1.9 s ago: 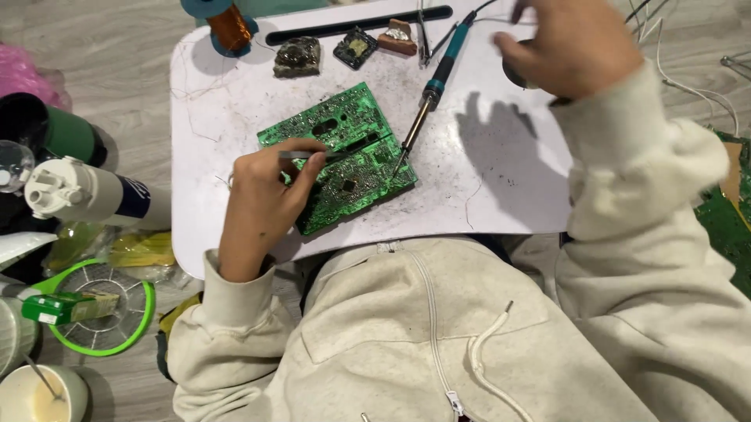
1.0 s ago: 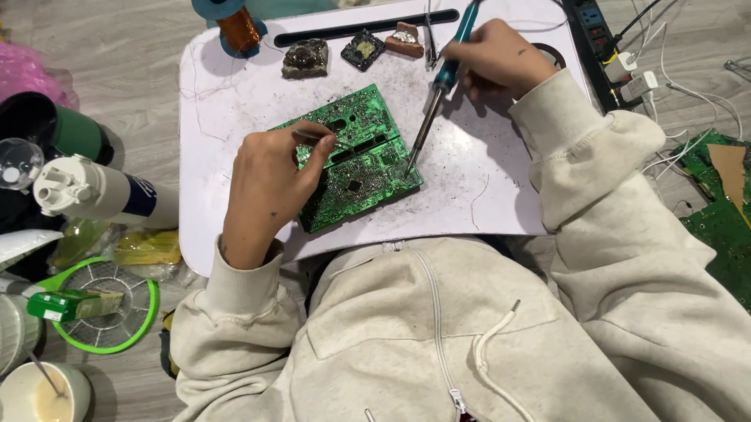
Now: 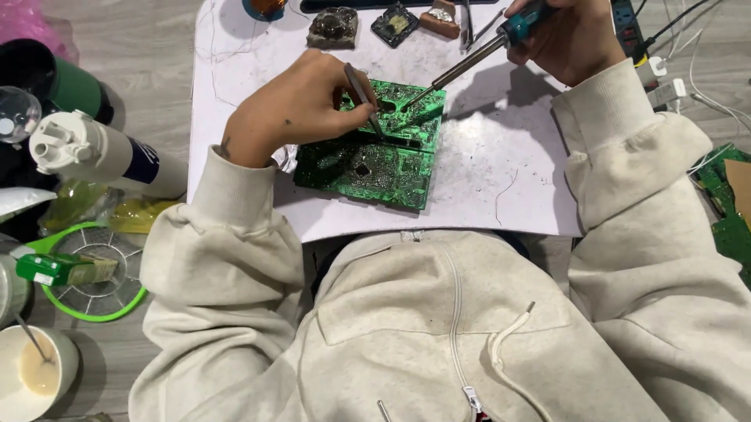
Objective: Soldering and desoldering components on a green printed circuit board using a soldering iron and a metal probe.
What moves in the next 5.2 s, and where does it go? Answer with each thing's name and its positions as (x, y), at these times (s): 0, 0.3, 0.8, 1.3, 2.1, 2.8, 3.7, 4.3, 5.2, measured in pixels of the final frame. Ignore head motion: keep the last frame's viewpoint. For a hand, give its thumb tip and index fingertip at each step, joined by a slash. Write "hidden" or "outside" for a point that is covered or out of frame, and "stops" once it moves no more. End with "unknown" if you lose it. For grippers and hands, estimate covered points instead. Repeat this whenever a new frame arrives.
teal-handled soldering iron: (500, 40) (484, 59) (488, 65) (492, 63) (493, 64) (486, 65) (496, 67) (498, 75) (503, 75)
metal tweezers: (365, 101) (363, 98) (369, 93) (369, 101) (357, 84) (356, 84) (361, 90) (367, 97) (362, 94)
left hand: (365, 112)/(373, 103) (364, 109)/(374, 106) (383, 119)/(384, 108) (380, 123)/(387, 113) (371, 94)/(362, 94) (380, 102)/(374, 91) (378, 110)/(374, 97) (387, 117)/(379, 102) (380, 112)/(374, 98)
right hand: outside/(514, 11) (533, 25)/(486, 26) (504, 29)/(492, 37) (505, 31)/(490, 38) (506, 36)/(483, 44) (507, 34)/(483, 42) (522, 27)/(487, 38) (518, 39)/(495, 60) (520, 37)/(500, 61)

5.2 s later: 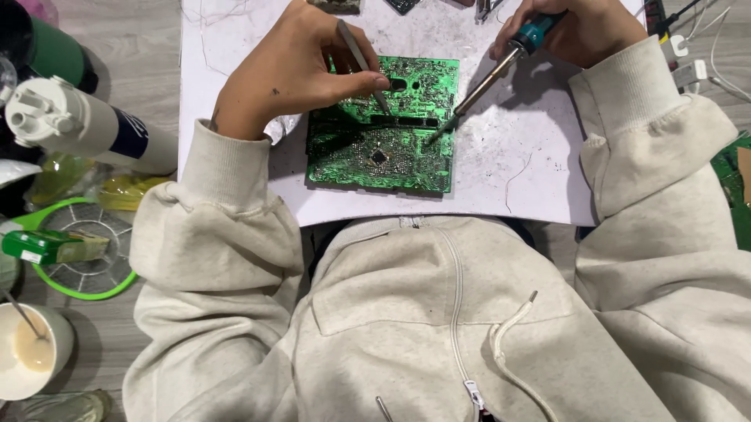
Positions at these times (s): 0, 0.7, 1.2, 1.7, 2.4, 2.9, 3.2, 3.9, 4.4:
green printed circuit board: (383, 123) (380, 121) (374, 109) (373, 114) (372, 108) (386, 112) stops
teal-handled soldering iron: (518, 49) (515, 44) (510, 30) (512, 24) (513, 9) (526, 21) (523, 35) (506, 47) (503, 42)
metal tweezers: (364, 67) (385, 74) (367, 67) (370, 67) (363, 66) (367, 66) (369, 62) stops
left hand: (384, 88)/(378, 71) (399, 92)/(395, 86) (386, 95)/(391, 84) (382, 99)/(409, 36) (369, 94)/(400, 44) (359, 92)/(405, 38) (365, 87)/(405, 35) (364, 84)/(397, 45) (373, 86)/(389, 58)
right hand: (537, 8)/(513, 36) outside/(508, 28) outside outside outside outside outside/(519, 16) outside/(505, 20) outside/(503, 19)

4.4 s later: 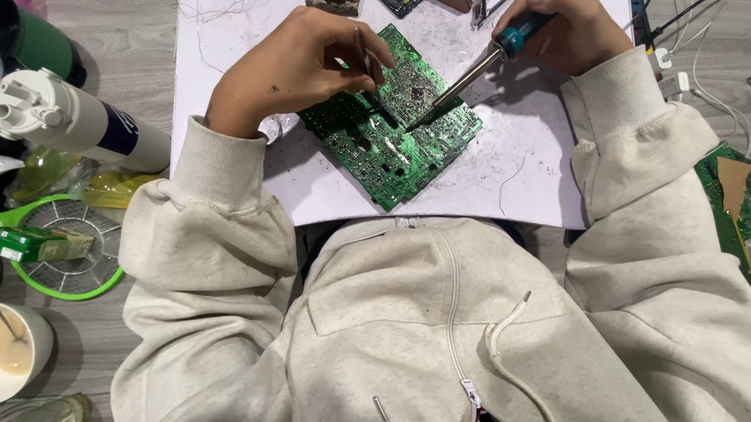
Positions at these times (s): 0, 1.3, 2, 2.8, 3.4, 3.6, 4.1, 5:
teal-handled soldering iron: (499, 52) (517, 42) (521, 41) (523, 40) (502, 49) (491, 59) (500, 54) (497, 58)
left hand: (373, 91)/(390, 64) (364, 97)/(384, 69) (366, 100)/(381, 72) (367, 105)/(382, 82) (353, 94)/(387, 82) (360, 96)/(387, 81) (367, 99)/(378, 87) (363, 98)/(381, 82)
right hand: (539, 5)/(499, 29) (537, 2)/(512, 25) (545, 1)/(515, 27) outside/(515, 24) (529, 4)/(498, 28) (519, 18)/(484, 36) (527, 14)/(496, 32) (519, 19)/(498, 37)

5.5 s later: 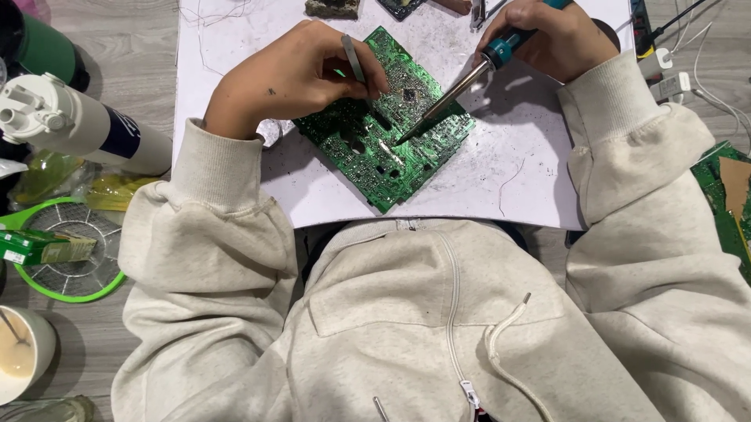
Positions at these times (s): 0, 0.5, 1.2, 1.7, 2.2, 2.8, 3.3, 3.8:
teal-handled soldering iron: (488, 62) (484, 60) (486, 61) (492, 57) (492, 50) (493, 42) stops
right hand: (513, 20)/(484, 38) (511, 22)/(484, 35) (503, 24)/(494, 25) (507, 20)/(497, 23) (503, 30)/(481, 36) (485, 72)/(477, 43) (484, 65)/(479, 48) (479, 65)/(472, 47)

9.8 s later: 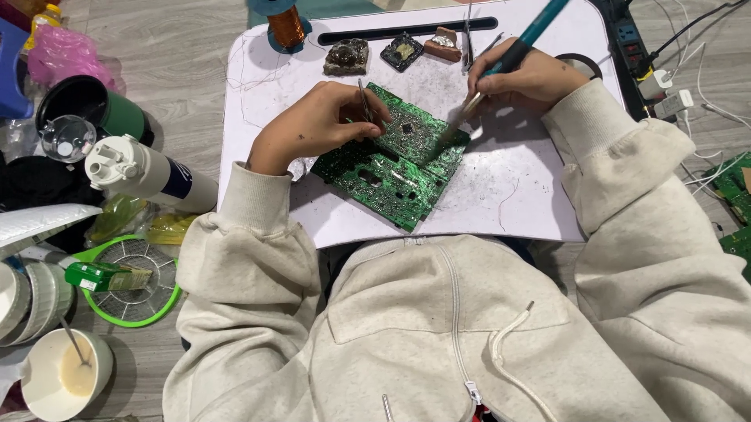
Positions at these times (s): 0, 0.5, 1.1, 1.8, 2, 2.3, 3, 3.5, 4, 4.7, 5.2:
teal-handled soldering iron: (487, 84) (487, 86) (488, 80) (486, 82) (487, 83) (484, 85) (485, 84) (485, 87) (481, 82) (480, 80) (475, 66)
left hand: (376, 135)/(384, 123) (377, 134)/(386, 121) (379, 134)/(388, 119) (378, 135)/(390, 122) (377, 134)/(391, 121) (375, 135)/(391, 123) (375, 137)/(392, 122) (373, 137)/(394, 122) (373, 136)/(393, 119) (384, 133)/(385, 122) (377, 115)/(365, 71)
right hand: (479, 92)/(473, 93) (479, 93)/(474, 94) (482, 85)/(473, 85) (479, 86)/(470, 88) (481, 88)/(473, 91) (479, 88)/(470, 88) (481, 90)/(472, 93) (481, 94)/(469, 93) (476, 92)/(465, 88) (481, 83)/(465, 85) (481, 48)/(485, 43)

